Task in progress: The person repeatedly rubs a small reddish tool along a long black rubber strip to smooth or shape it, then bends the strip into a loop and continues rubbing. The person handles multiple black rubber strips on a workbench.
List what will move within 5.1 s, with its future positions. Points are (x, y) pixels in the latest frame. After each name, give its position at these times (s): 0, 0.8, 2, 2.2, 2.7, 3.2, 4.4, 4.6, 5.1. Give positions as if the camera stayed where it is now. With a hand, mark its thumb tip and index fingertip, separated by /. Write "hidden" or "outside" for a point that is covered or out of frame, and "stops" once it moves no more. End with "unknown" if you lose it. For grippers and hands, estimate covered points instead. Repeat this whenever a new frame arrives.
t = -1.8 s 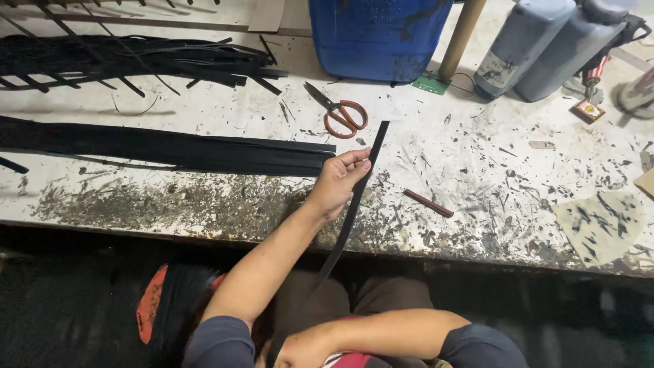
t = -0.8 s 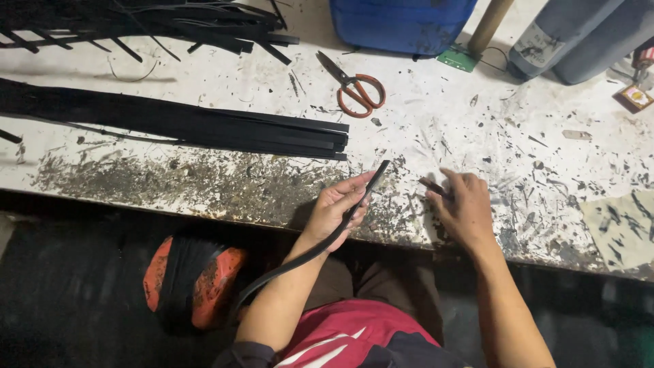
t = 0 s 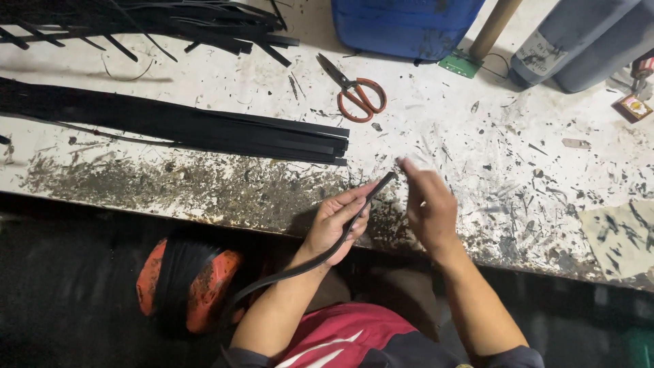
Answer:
long black rubber strip: (323, 257) (326, 263) (322, 263) (322, 263) (322, 265) (322, 265) (327, 269) (329, 268) (341, 260)
small reddish stick tool: (402, 166) (385, 189) (389, 188) (396, 184) (398, 180) (406, 172) (403, 186) (397, 195) (405, 183)
right hand: (412, 190)/(398, 169) (394, 205)/(382, 185) (381, 185)/(371, 175) (385, 189)/(374, 176) (394, 200)/(382, 177) (400, 173)/(393, 160) (395, 191)/(384, 176) (389, 192)/(379, 180) (394, 196)/(382, 182)

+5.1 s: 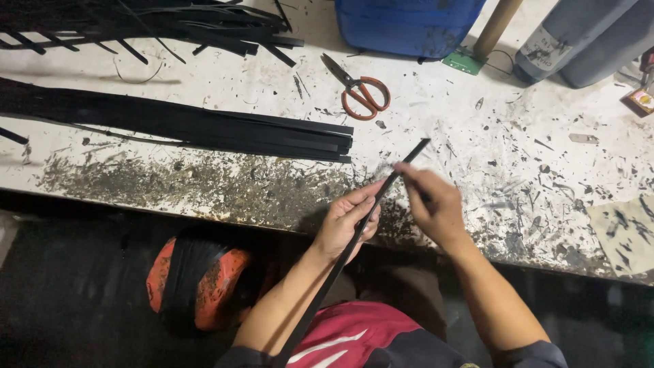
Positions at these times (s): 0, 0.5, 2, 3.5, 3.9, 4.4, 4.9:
long black rubber strip: (345, 255) (347, 252) (347, 256) (353, 260) (357, 247) (359, 247) (369, 237)
small reddish stick tool: (409, 178) (396, 190) (410, 179) (406, 179) (383, 213) (384, 213) (418, 167)
left hand: (374, 199)/(383, 183) (373, 201)/(383, 181) (373, 201)/(382, 186) (375, 216)/(383, 204) (372, 213)/(378, 202) (374, 217)/(381, 206) (379, 215)/(387, 202)
right hand: (398, 191)/(386, 176) (397, 197)/(386, 182) (403, 181)/(396, 167) (396, 183)/(390, 176) (384, 207)/(375, 196) (386, 206)/(378, 196) (409, 169)/(403, 165)

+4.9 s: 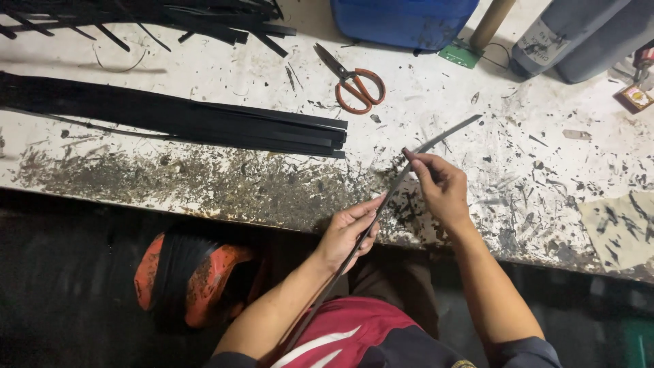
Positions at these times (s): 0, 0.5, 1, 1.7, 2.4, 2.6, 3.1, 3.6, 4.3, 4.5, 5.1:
long black rubber strip: (365, 233) (363, 233) (357, 230) (352, 230) (357, 226) (359, 229) (367, 224) (370, 218) (368, 214) (367, 217) (368, 220)
small reddish stick tool: (416, 162) (384, 209) (410, 182) (372, 210) (403, 190) (372, 223) (404, 173) (394, 188) (388, 201) (377, 211) (376, 216)
left hand: (375, 211)/(383, 197) (370, 213)/(377, 205) (363, 215)/(372, 207) (360, 214)/(368, 210) (363, 212)/(372, 202) (365, 214)/(373, 206) (373, 208)/(380, 194) (372, 208)/(381, 194) (372, 210)/(378, 205) (371, 209)/(380, 200) (375, 208)/(383, 199)
right hand: (407, 164)/(400, 160) (388, 204)/(379, 189) (402, 197)/(392, 178) (380, 213)/(367, 196) (402, 198)/(394, 179) (373, 224)/(366, 209) (397, 176)/(389, 169) (385, 189)/(379, 179) (382, 200)/(377, 187) (376, 206)/(369, 194) (376, 209)/(368, 198)

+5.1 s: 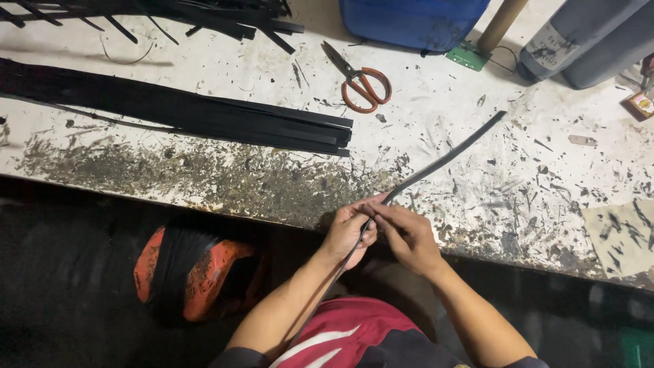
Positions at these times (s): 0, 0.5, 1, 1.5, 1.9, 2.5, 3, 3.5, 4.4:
long black rubber strip: (370, 220) (380, 210) (372, 216) (369, 209) (370, 215) (380, 209) (388, 199) (381, 206) (357, 163)
small reddish stick tool: (378, 216) (400, 184) (387, 210) (377, 224) (388, 212) (404, 197) (384, 211) (394, 205) (345, 281)
left hand: (377, 208)/(386, 199) (374, 212)/(383, 200) (372, 208)/(381, 198) (367, 206)/(376, 197) (370, 209)/(379, 200) (372, 211)/(381, 202) (373, 212)/(382, 201) (372, 207)/(382, 199) (354, 161)/(361, 150)
right hand: (378, 209)/(371, 198) (399, 181)/(391, 173) (385, 217)/(377, 201) (373, 241)/(361, 225) (384, 218)/(376, 202) (397, 198)/(389, 185) (383, 214)/(375, 198) (393, 209)/(385, 191) (327, 301)/(326, 261)

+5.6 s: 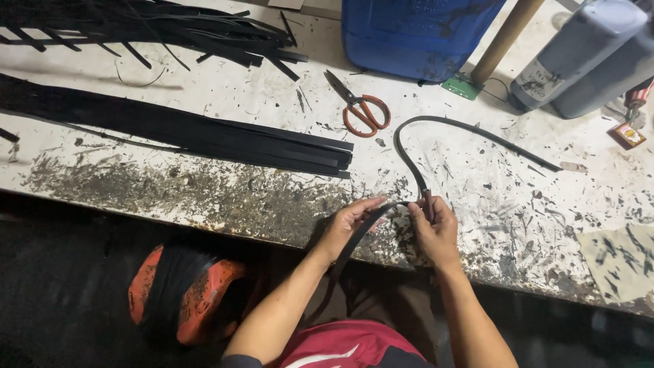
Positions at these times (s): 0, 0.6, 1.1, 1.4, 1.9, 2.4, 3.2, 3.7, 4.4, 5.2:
long black rubber strip: (419, 179) (421, 177) (417, 179) (390, 195) (370, 184) (370, 184) (379, 181) (370, 170) (363, 159) (361, 159)
small reddish stick tool: (428, 204) (431, 201) (420, 204) (421, 226) (402, 247) (404, 251) (392, 200) (386, 194) (385, 190) (387, 202)
left hand: (380, 225)/(383, 197) (363, 215)/(377, 192) (371, 217)/(372, 187) (340, 192)/(330, 172) (324, 199)/(311, 181) (386, 268)/(381, 247) (362, 255)/(360, 239) (359, 254)/(353, 238) (352, 242)/(344, 226) (350, 239)/(342, 225)
right hand: (408, 206)/(413, 211) (412, 201)/(416, 211) (406, 204)/(410, 207) (418, 232)/(400, 229) (392, 261)/(396, 267) (397, 266)/(408, 274) (389, 206)/(393, 196) (386, 202)/(381, 191) (383, 201)/(382, 190) (386, 201)/(392, 196)

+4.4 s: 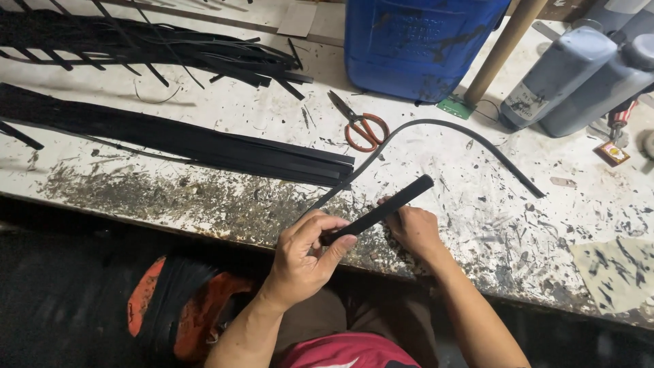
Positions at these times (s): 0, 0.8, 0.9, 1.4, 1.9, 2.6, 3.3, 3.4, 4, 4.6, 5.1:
long black rubber strip: (364, 166) (361, 165) (361, 166) (358, 165) (358, 164) (360, 162) (362, 160) (361, 161) (362, 163) (368, 169) (375, 175)
small reddish stick tool: (384, 202) (387, 214) (386, 214) (385, 203) (385, 203) (385, 203) (389, 212) (388, 209) (385, 208) (432, 195) (433, 209)
left hand: (353, 241)/(346, 227) (351, 239)/(344, 226) (351, 238)/(344, 226) (351, 237)/(344, 226) (350, 234)/(343, 224) (352, 235)/(345, 224) (351, 227)/(346, 219) (351, 222)/(347, 214) (355, 221)/(357, 204) (361, 231)/(365, 219) (396, 244)/(397, 231)
right hand: (382, 212)/(381, 202) (385, 213)/(391, 209) (386, 213)/(390, 209) (386, 213)/(391, 211) (386, 213)/(388, 206) (384, 214)/(384, 202) (387, 214)/(389, 210) (386, 213)/(389, 212) (383, 214)/(386, 206) (409, 197)/(400, 186) (417, 215)/(408, 212)

